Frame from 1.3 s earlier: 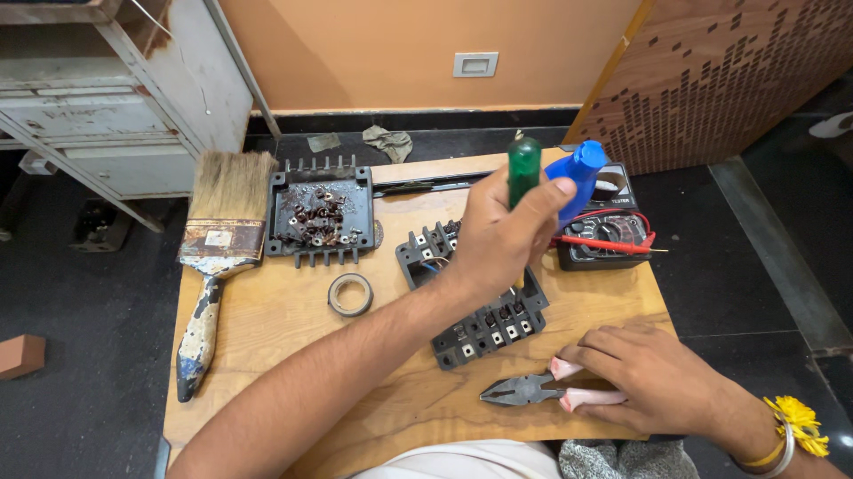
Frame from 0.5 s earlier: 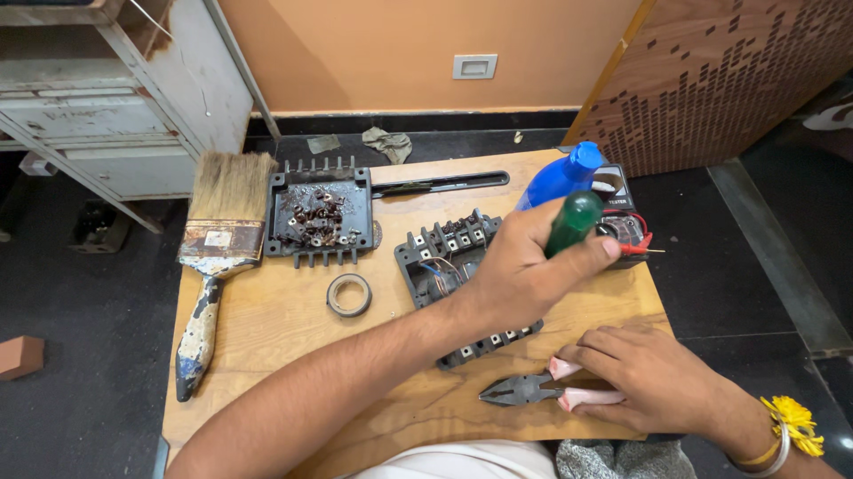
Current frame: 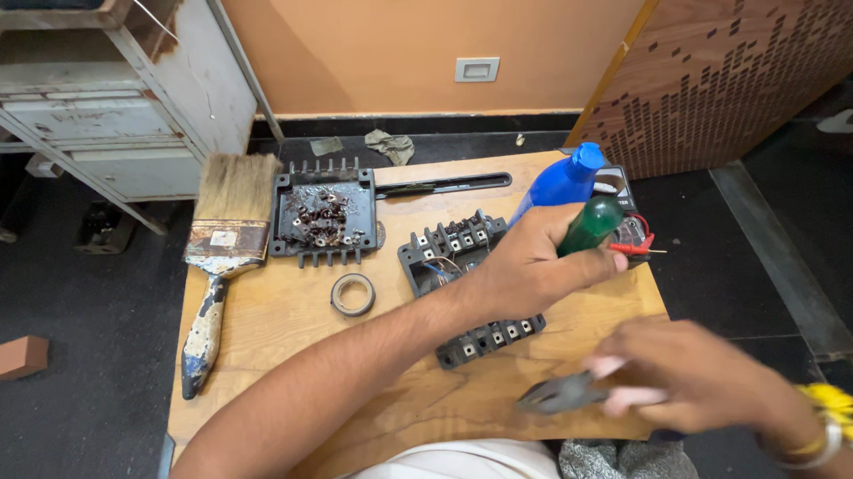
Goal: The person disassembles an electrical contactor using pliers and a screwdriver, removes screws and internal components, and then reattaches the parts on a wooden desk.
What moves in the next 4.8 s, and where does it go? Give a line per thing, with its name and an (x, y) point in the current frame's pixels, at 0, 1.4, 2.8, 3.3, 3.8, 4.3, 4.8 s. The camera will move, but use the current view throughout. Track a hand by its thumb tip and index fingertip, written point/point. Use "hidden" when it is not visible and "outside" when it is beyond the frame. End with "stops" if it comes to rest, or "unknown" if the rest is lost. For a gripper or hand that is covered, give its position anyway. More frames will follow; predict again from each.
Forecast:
green-handled screwdriver: (582, 233) (610, 232) (539, 242) (569, 258) (557, 253) (562, 252) (533, 221)
pink-handled pliers: (586, 389) hidden (757, 249) (706, 244) (685, 258) (669, 269) (718, 254)
left hand: (625, 263)/(607, 271) (642, 255)/(647, 244) (574, 273)/(553, 277) (597, 296)/(622, 265) (594, 284)/(574, 287) (588, 284)/(611, 260) (571, 247)/(550, 256)
right hand: (616, 415)/(596, 369) (755, 213)/(780, 174) (724, 316)/(752, 276) (701, 311)/(702, 235) (711, 278)/(724, 223) (725, 258)/(746, 208) (703, 301)/(719, 259)

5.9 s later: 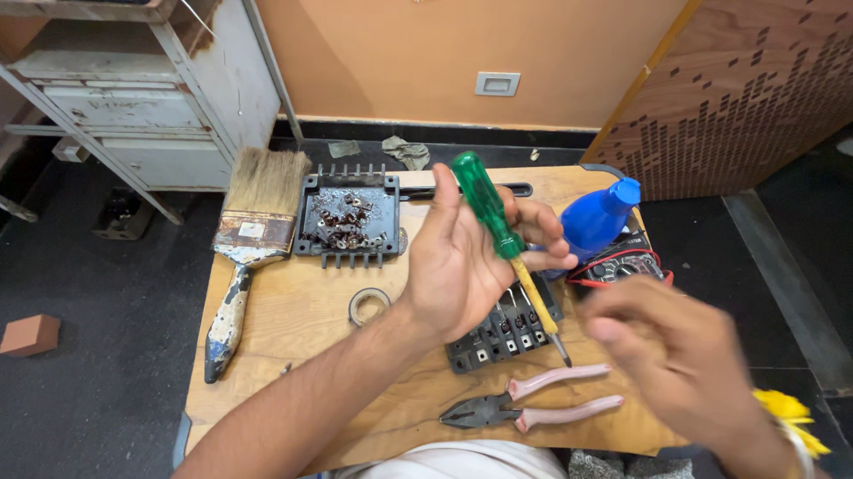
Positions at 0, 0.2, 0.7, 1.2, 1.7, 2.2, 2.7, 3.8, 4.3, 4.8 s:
green-handled screwdriver: (509, 249) (517, 263) (533, 274) (539, 268) (609, 272) (640, 268) (642, 297) (590, 282) (561, 298) (547, 307)
black contactor body with wiring: (504, 322) (504, 322) (504, 322) (504, 322) (489, 293) (484, 294) (487, 297) stops
left hand: (430, 165)/(507, 225) (476, 196)/(529, 215) (534, 284)/(536, 246) (549, 291)/(543, 249) (510, 390)/(490, 272) (504, 374)/(483, 272) (504, 373)/(489, 273) (518, 368)/(495, 274) (522, 360)/(496, 267) (523, 362)/(499, 270)
right hand: (603, 329)/(598, 317) (534, 298)/(517, 291) (548, 292)/(533, 265) (560, 310)/(544, 275) (615, 293)/(607, 242) (770, 259)/(642, 294) (760, 276)/(647, 323) (661, 226)/(638, 230) (684, 218)/(623, 263) (615, 228)/(612, 286)

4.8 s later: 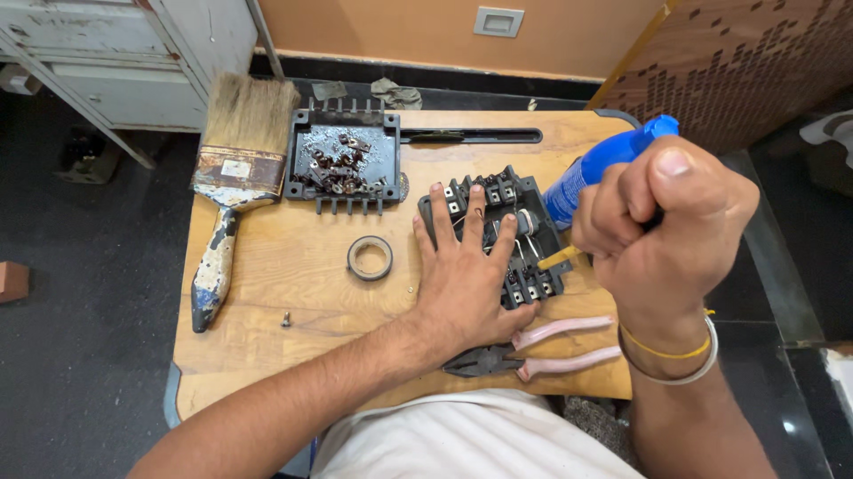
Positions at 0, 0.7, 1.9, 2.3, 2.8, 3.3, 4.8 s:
green-handled screwdriver: (576, 250) (584, 247) (669, 231) (718, 217) (663, 209) (456, 254) (453, 302)
grey patterned cloth: (600, 426) (600, 426) (600, 426) (600, 426) (600, 426) (600, 426) (647, 371)
left hand: (527, 312)/(507, 216) (532, 311)/(510, 216) (530, 313)/(511, 215) (541, 298)/(540, 264) (549, 264)/(540, 246) (363, 156)/(413, 168) (572, 337)/(567, 321)
right hand: (671, 160)/(650, 228) (711, 155)/(664, 205) outside/(785, 202) (849, 155)/(830, 195) (773, 163)/(751, 191) (534, 307)/(531, 304) (619, 301)/(630, 307)

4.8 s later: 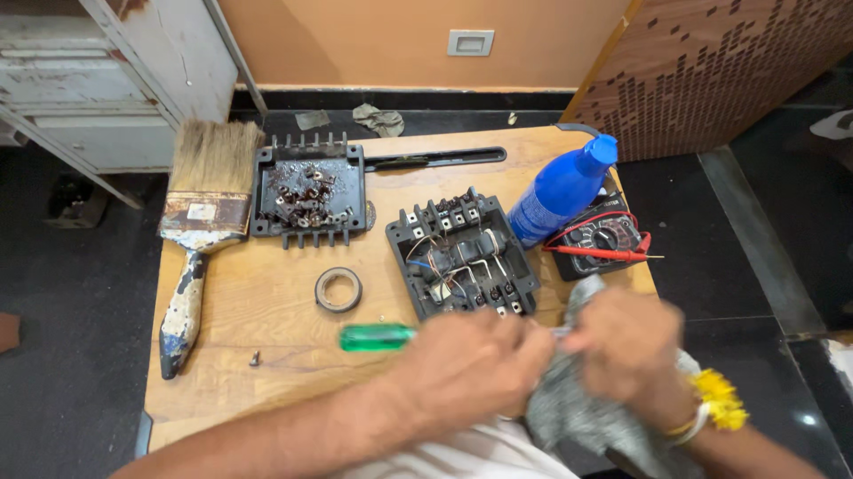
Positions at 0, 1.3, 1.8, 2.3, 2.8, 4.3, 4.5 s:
green-handled screwdriver: (411, 337) (402, 371) (394, 374) (171, 263) (204, 255) (241, 235) (241, 235)
pink-handled pliers: (484, 389) (484, 389) (484, 389) (484, 389) (494, 393) (659, 180) (631, 170)
grey patterned cloth: (593, 399) (631, 411) (633, 420) stops
left hand: (531, 364)/(523, 347) (485, 305)/(474, 310) (483, 298)/(477, 307) (270, 236)/(266, 213) (309, 210)/(309, 190) (438, 355)/(423, 212) (430, 346)/(425, 204)
right hand: (577, 322)/(590, 326) (651, 336)/(685, 352) (567, 446)/(593, 438) (564, 414)/(558, 392) (565, 412)/(532, 352) (564, 211)/(621, 186) (550, 198)/(605, 170)

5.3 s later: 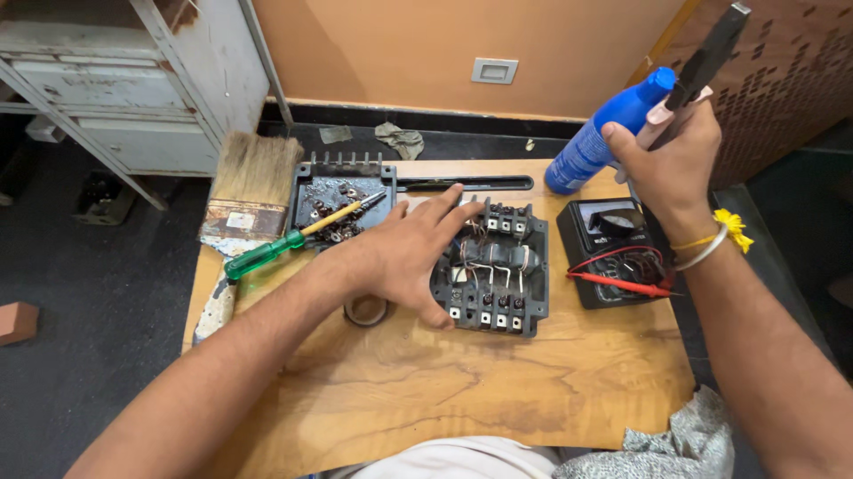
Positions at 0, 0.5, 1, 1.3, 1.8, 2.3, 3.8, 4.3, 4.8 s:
pink-handled pliers: (677, 101) (649, 112) (684, 125) (724, 187) (545, 237) (524, 244) (523, 261) (530, 278) (532, 282)
black contactor body with wiring: (489, 267) (480, 261) (476, 262) (471, 260) (467, 255) (480, 274) stops
left hand: (439, 326)/(477, 203) (413, 289)/(469, 184) (453, 316)/(444, 193) (508, 354)/(439, 220) (498, 333)/(433, 221) (494, 343)/(456, 222) (487, 349)/(466, 218) stops
right hand: (609, 126)/(654, 108) (593, 145)/(635, 124) (626, 155)/(663, 120) (693, 195)/(725, 173) (594, 217)/(576, 181) (574, 256)/(541, 182) (575, 257)/(580, 226) (573, 288)/(595, 269) (559, 302)/(593, 276)

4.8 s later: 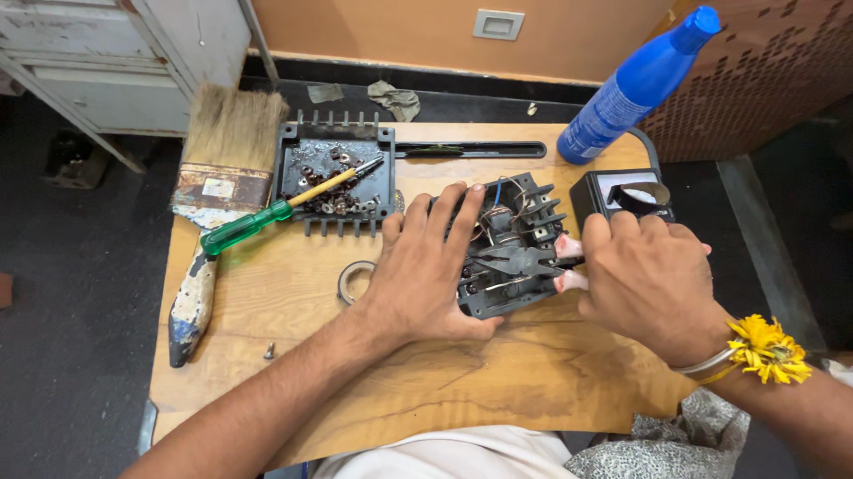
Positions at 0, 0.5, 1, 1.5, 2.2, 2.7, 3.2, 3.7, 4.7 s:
pink-handled pliers: (552, 262) (551, 261) (552, 263) (550, 265) (561, 257) (613, 281) (569, 300) (555, 337) (547, 306)
left hand: (492, 327)/(472, 187) (492, 326)/(470, 188) (491, 327)/(467, 186) (490, 326)/(462, 186) (488, 325)/(468, 187) (494, 339)/(463, 180) (497, 336)/(456, 176) (547, 332)/(565, 297) (480, 340)/(456, 186)
right hand: (572, 279)/(612, 253) (560, 285)/(612, 255) (570, 285)/(608, 253) (574, 288)/(609, 256) (575, 271)/(615, 235) (663, 361)/(606, 323) (621, 362)/(565, 349) (596, 430)/(551, 406) (617, 375)/(592, 341)

